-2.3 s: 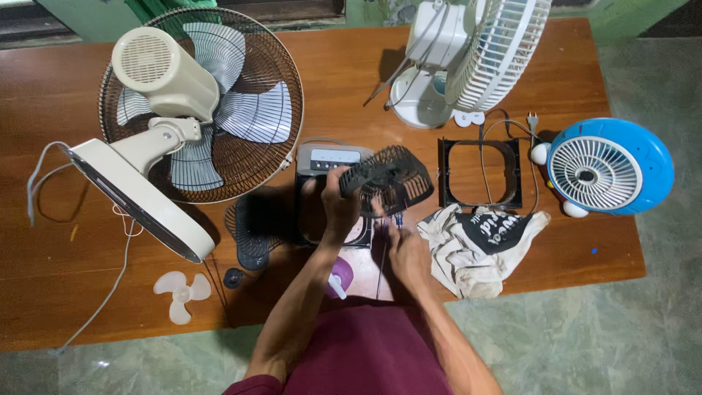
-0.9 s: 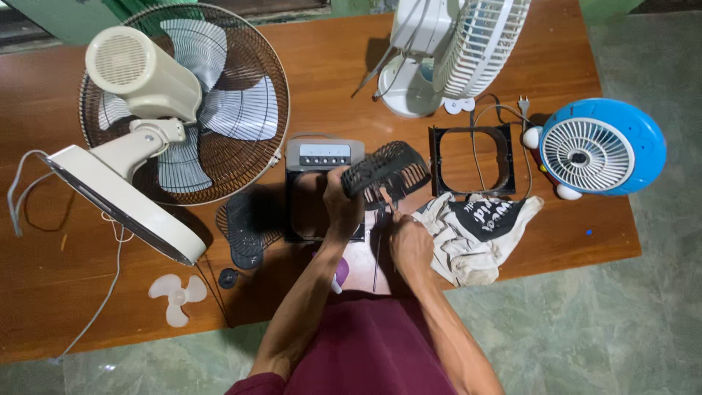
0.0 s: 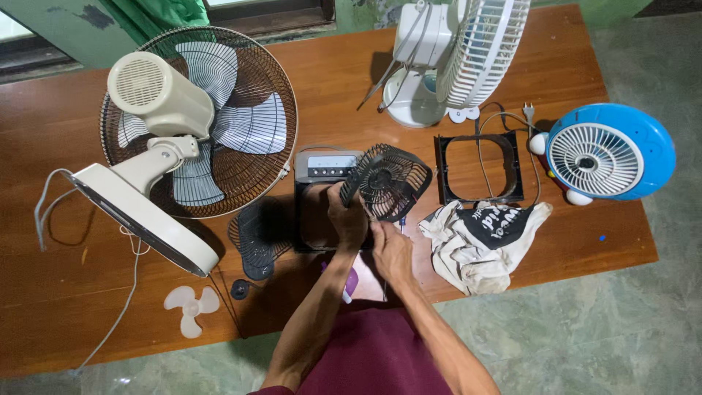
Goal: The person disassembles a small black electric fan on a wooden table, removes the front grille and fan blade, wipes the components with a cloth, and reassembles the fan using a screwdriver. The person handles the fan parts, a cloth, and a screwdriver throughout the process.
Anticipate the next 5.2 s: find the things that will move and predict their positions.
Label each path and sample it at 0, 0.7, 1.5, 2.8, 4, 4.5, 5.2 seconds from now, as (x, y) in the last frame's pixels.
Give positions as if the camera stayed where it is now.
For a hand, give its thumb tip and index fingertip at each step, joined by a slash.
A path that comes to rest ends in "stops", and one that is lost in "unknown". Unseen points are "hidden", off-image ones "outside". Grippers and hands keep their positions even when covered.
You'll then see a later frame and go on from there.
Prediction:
black square fan grille: (387, 182) (385, 178) (392, 181) (386, 176) (394, 175) (378, 166) (410, 188)
orange toothbrush: (373, 217) (383, 211) (382, 214) (389, 216) (378, 213) (406, 212) (461, 171)
left hand: (353, 187)/(348, 185) (358, 182)/(350, 180) (358, 188)/(354, 177) (340, 178)/(353, 180) (349, 185)/(376, 188) (335, 175)/(358, 166) (380, 161)/(366, 174)
right hand: (380, 226)/(381, 227) (393, 222)/(396, 227) (386, 231)/(389, 238) (400, 223)/(402, 238) (376, 246)/(389, 216) (415, 230)/(412, 230) (450, 186)/(452, 183)

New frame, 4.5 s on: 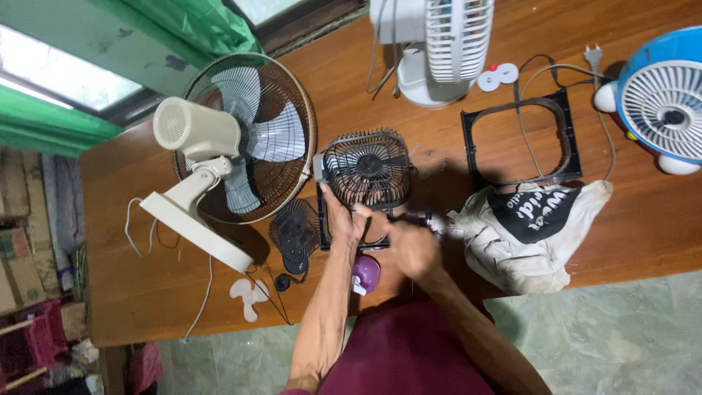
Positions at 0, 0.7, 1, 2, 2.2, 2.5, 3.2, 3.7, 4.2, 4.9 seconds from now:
black square fan grille: (367, 169) (389, 191) (384, 204) (413, 190) (412, 192) (414, 188) stops
orange toothbrush: (378, 217) (440, 168) (426, 169) (442, 214) (435, 219) (395, 228) (402, 221) (431, 220) (425, 216) (410, 197)
left hand: (321, 182)/(347, 170) (353, 167)/(351, 178) (379, 164)/(366, 174) (396, 221)/(397, 210) (391, 215)/(395, 205) (393, 213)/(398, 207) (379, 206)/(387, 199) (389, 211)/(388, 201) (388, 217)/(384, 206) (386, 218)/(388, 207)
right hand: (385, 236)/(390, 235) (425, 186)/(434, 182) (421, 189)/(429, 191) (445, 220)/(434, 231) (437, 233)/(443, 232) (403, 238)/(408, 237) (402, 232)/(408, 234) (427, 232)/(434, 237) (427, 226)/(435, 230) (410, 208)/(422, 218)

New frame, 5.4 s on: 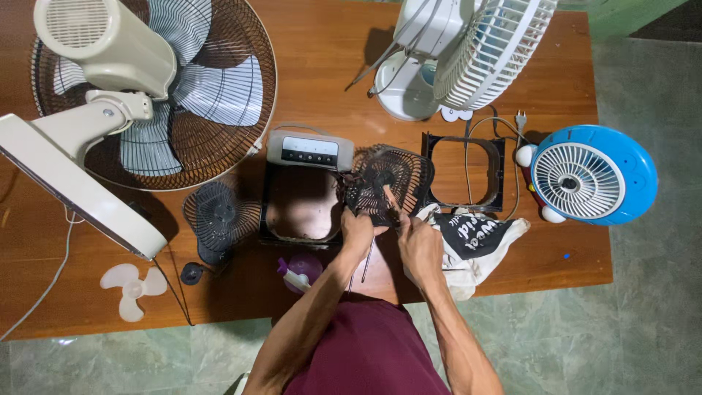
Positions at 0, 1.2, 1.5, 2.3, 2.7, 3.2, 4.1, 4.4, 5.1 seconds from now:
black square fan grille: (388, 183) (381, 194) (383, 195) (395, 192) stops
orange toothbrush: (396, 205) (394, 258) stops
white cloth with black print: (469, 246) (461, 247) (474, 251) (438, 250) stops
left hand: (367, 210)/(364, 196) (360, 219)/(365, 213) (360, 217)/(368, 216) (367, 226)/(360, 219) (366, 224)/(361, 221) (365, 222)/(362, 213) (363, 224)/(358, 217) stops
right hand: (405, 215)/(408, 227) (502, 258)/(512, 261) (514, 264)/(510, 267) (385, 222)/(387, 195) (392, 227)/(385, 206) (392, 228)/(392, 205) (395, 219)/(395, 201) (391, 222)/(396, 195) (388, 222)/(385, 198)

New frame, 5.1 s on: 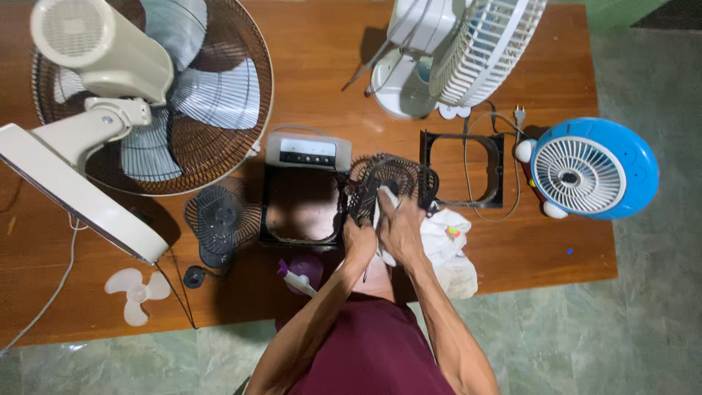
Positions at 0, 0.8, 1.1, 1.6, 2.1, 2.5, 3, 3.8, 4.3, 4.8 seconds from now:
black square fan grille: (392, 187) (383, 190) (383, 191) (377, 200) (351, 201) (347, 204) (341, 198) (352, 200) (346, 202) (352, 198)
orange toothbrush: (394, 252) (394, 252) (394, 252) (394, 252) (394, 252) (394, 252) (394, 252) (424, 227) (409, 217) (403, 210)
left hand: (364, 217)/(355, 210) (370, 213)/(389, 211) (378, 214)/(399, 212) (349, 202)/(365, 216) (321, 204)/(324, 192) (305, 200)/(319, 189) (299, 194)/(299, 178) (318, 195)/(327, 183) (312, 193)/(318, 198) (318, 192)/(326, 192)
right hand: (387, 216)/(383, 192) (457, 228)/(454, 218) (419, 232)/(440, 201) (376, 244)/(408, 209) (359, 261)/(383, 233) (418, 237)/(431, 223) (410, 240)/(414, 226) (424, 245)/(427, 242) (422, 225)/(422, 227) (415, 230)/(416, 231)

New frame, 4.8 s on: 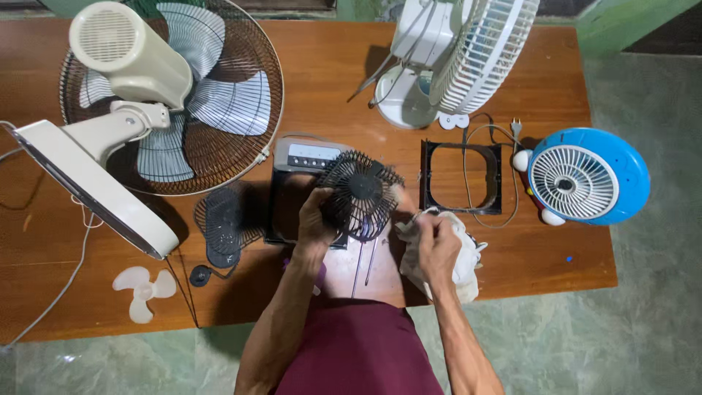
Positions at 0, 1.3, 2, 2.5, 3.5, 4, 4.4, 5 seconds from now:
black square fan grille: (360, 195) (340, 195) (367, 207) (404, 187) (410, 186) (411, 185) (398, 186) (380, 192)
orange toothbrush: (409, 205) (415, 214) (406, 235) (399, 250) (399, 250) (399, 250) (399, 250) hidden
left hand: (328, 189)/(335, 189) (307, 179)/(315, 172) (348, 184)/(355, 181) (323, 183)/(323, 193) (360, 193)/(359, 184) (361, 195)/(356, 184) (342, 197)/(346, 194) (351, 194)/(348, 201)
right hand: (420, 224)/(421, 225) (416, 230)/(418, 227) (364, 256)/(400, 216) (424, 211)/(437, 197) (436, 205)/(437, 198) (443, 204)/(433, 200) (424, 206)/(414, 202) (405, 215)/(396, 207)

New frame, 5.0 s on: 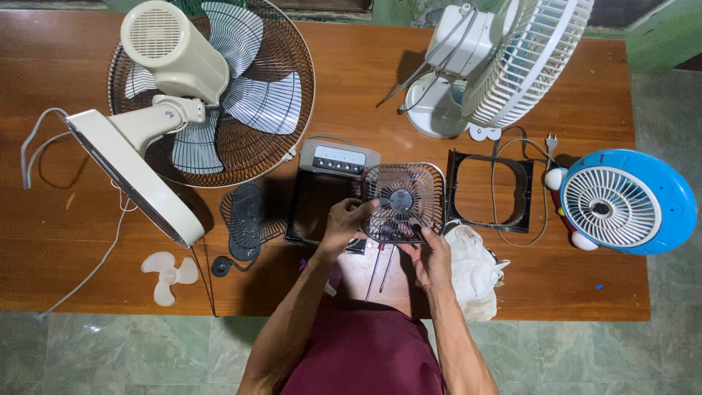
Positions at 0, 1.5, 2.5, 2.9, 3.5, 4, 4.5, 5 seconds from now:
black square fan grille: (403, 203) (409, 211) (406, 220) (404, 224) (394, 225) stops
small wired fan motor: (367, 206) (355, 212) (354, 216) (370, 205) (376, 207) (372, 203) (377, 194) (377, 213)
left hand: (373, 203)/(369, 209) (356, 209)/(364, 215) (352, 214)/(358, 211) (369, 199)/(373, 206) (373, 203)/(375, 206) (370, 196)/(372, 198) (356, 191)/(348, 196) (374, 204)/(374, 213)
right hand: (426, 228)/(417, 219) (431, 238)/(430, 234) (436, 247)/(425, 249) (423, 253)/(416, 256) (382, 212)/(385, 194) (381, 206)/(381, 206) (388, 203)/(388, 202) (389, 228)/(388, 223)

